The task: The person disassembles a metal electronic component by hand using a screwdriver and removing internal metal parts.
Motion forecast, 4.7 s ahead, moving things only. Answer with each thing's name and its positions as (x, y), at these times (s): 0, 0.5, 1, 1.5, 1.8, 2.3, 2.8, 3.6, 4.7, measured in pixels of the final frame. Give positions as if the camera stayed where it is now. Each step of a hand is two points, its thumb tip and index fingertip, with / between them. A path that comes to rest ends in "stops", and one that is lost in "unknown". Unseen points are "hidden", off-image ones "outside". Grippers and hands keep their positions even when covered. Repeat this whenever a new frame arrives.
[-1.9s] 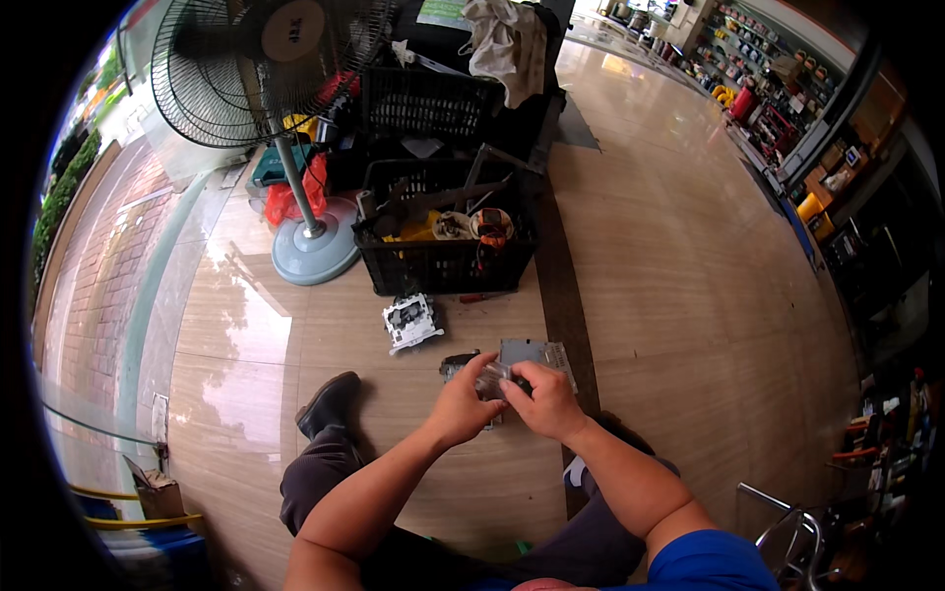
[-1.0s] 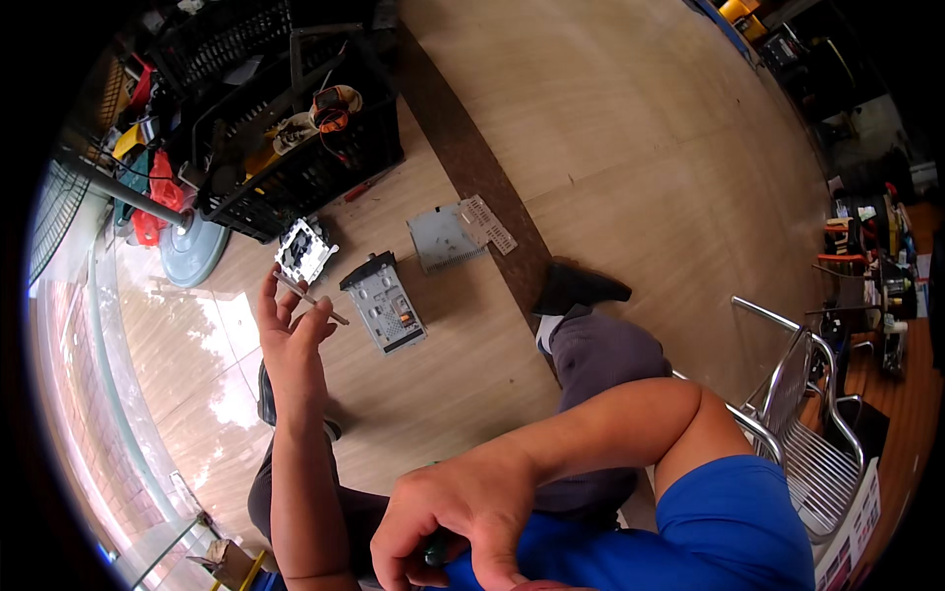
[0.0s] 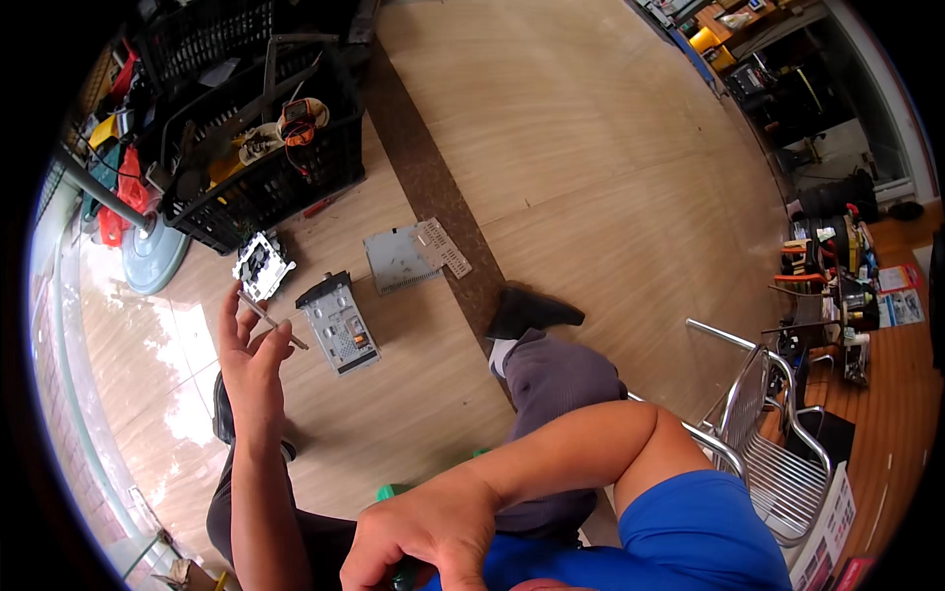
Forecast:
perforated silver metal plate: (272, 321) (274, 306) (271, 310) (274, 311) (273, 317) (286, 321) (314, 334) (318, 285) (299, 303)
green-handled screwdriver: (408, 575) (448, 543) (418, 490) (393, 437) (381, 408) (377, 305) (364, 312) (386, 270) (364, 311)
left hand: (279, 327)/(239, 283) (295, 321)/(248, 273) (299, 330)/(247, 282) (301, 333)/(249, 282) (296, 335)/(243, 285) (310, 345)/(259, 286) (320, 362)/(273, 294) (305, 335)/(286, 302) (254, 305)/(265, 298)
right hand: outside (591, 584)/(377, 587) (587, 556)/(477, 579) outside/(400, 567) (369, 455)/(349, 412) (343, 318)/(351, 311) (333, 325)/(345, 323) (356, 277)/(361, 281) (345, 321)/(343, 308)

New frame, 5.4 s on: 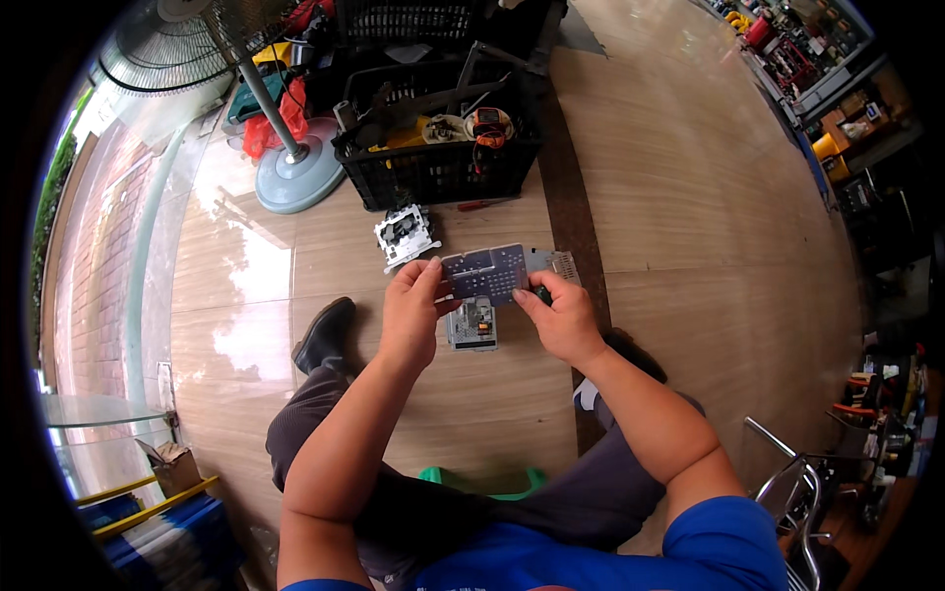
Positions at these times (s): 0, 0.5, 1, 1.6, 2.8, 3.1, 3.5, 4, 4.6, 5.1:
green-handled screwdriver: (542, 294) (536, 295) (535, 301) (531, 310) (536, 309) stops
left hand: (434, 260)/(445, 264) (443, 268)/(449, 261) (464, 282)/(449, 252) (464, 311)/(459, 246) (467, 310)/(454, 253) (471, 312)/(459, 255) (468, 312)/(448, 252) (466, 308)/(449, 250) (470, 299)/(451, 249) (462, 297)/(454, 248)
right hand: (516, 293)/(521, 287) (510, 296)/(514, 290) (510, 306)/(526, 251) (511, 322)/(525, 246) (513, 325)/(525, 249) (516, 324)/(526, 248) (518, 324)/(526, 250) (515, 321)/(529, 249) stops

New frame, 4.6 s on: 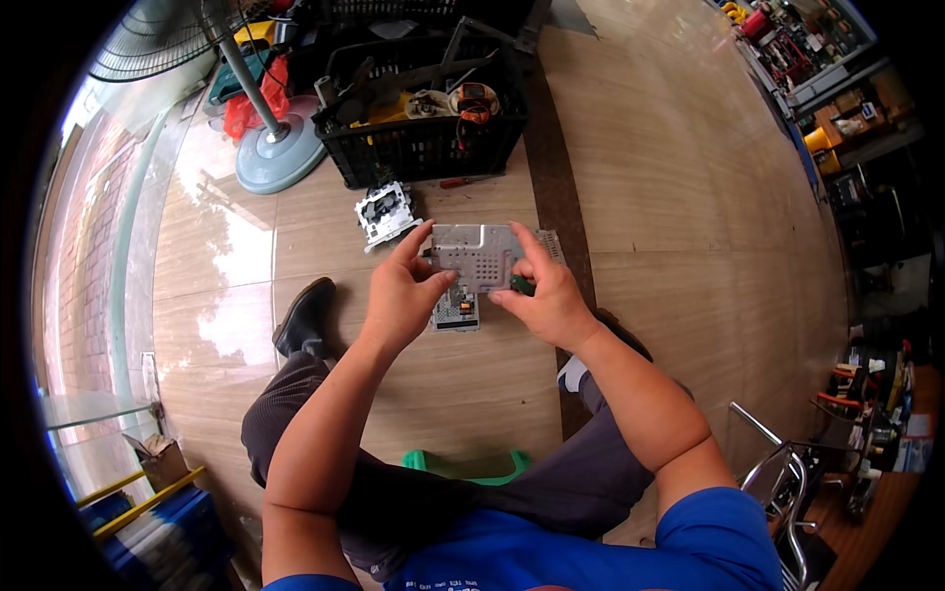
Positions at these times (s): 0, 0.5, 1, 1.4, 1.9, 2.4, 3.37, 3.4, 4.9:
perforated silver metal plate: (475, 256) (476, 255) (476, 257) (473, 259) (472, 263) (472, 263) (468, 274) (468, 280) (465, 295)
green-handled screwdriver: (523, 285) (523, 284) (524, 285) (521, 287) (519, 290) (519, 288) (515, 279) (512, 281) (497, 324)
left hand: (450, 278)/(431, 225) (442, 275)/(434, 225) (430, 266)/(433, 229) (435, 265)/(432, 232) (445, 274)/(432, 238) (437, 268)/(430, 238) (428, 252)/(425, 228) (427, 249)/(423, 224) (406, 235)/(396, 200)
right hand: (497, 299)/(514, 224) (498, 296)/(516, 222) (499, 298)/(516, 223) (497, 301)/(512, 225) (496, 301)/(511, 227) (498, 301)/(513, 228) (491, 284)/(494, 283) (487, 288)/(491, 287) (477, 305)/(481, 304)

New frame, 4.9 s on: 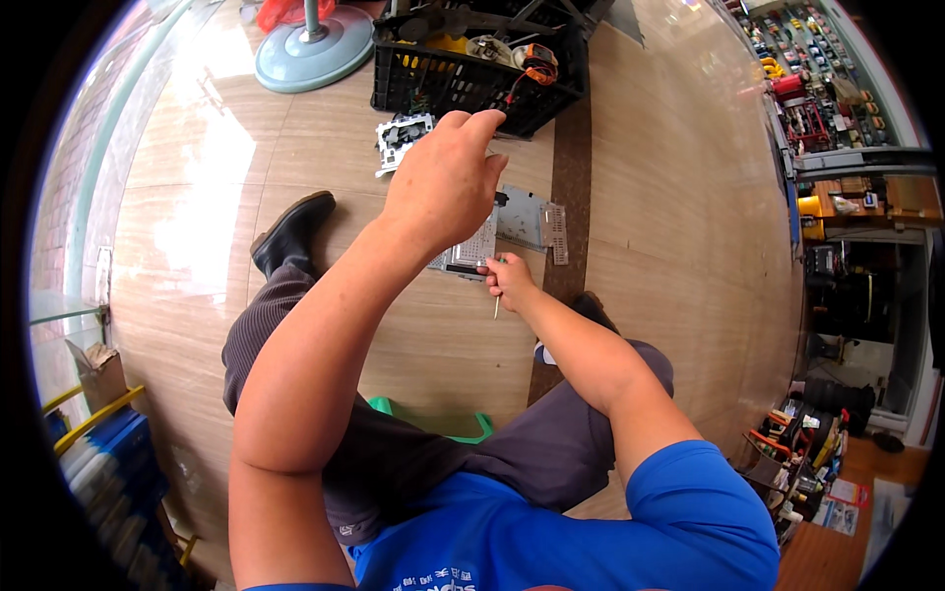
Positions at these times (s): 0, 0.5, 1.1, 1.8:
green-handled screwdriver: (499, 281) (509, 259) (495, 249) (555, 186)
left hand: (495, 157)/(493, 120) (506, 160)/(503, 121) (496, 157)/(493, 119) (562, 163)/(571, 150)
right hand: (485, 257)/(487, 257) (490, 256)/(499, 250) (487, 250)/(491, 241) (555, 203)/(574, 171)

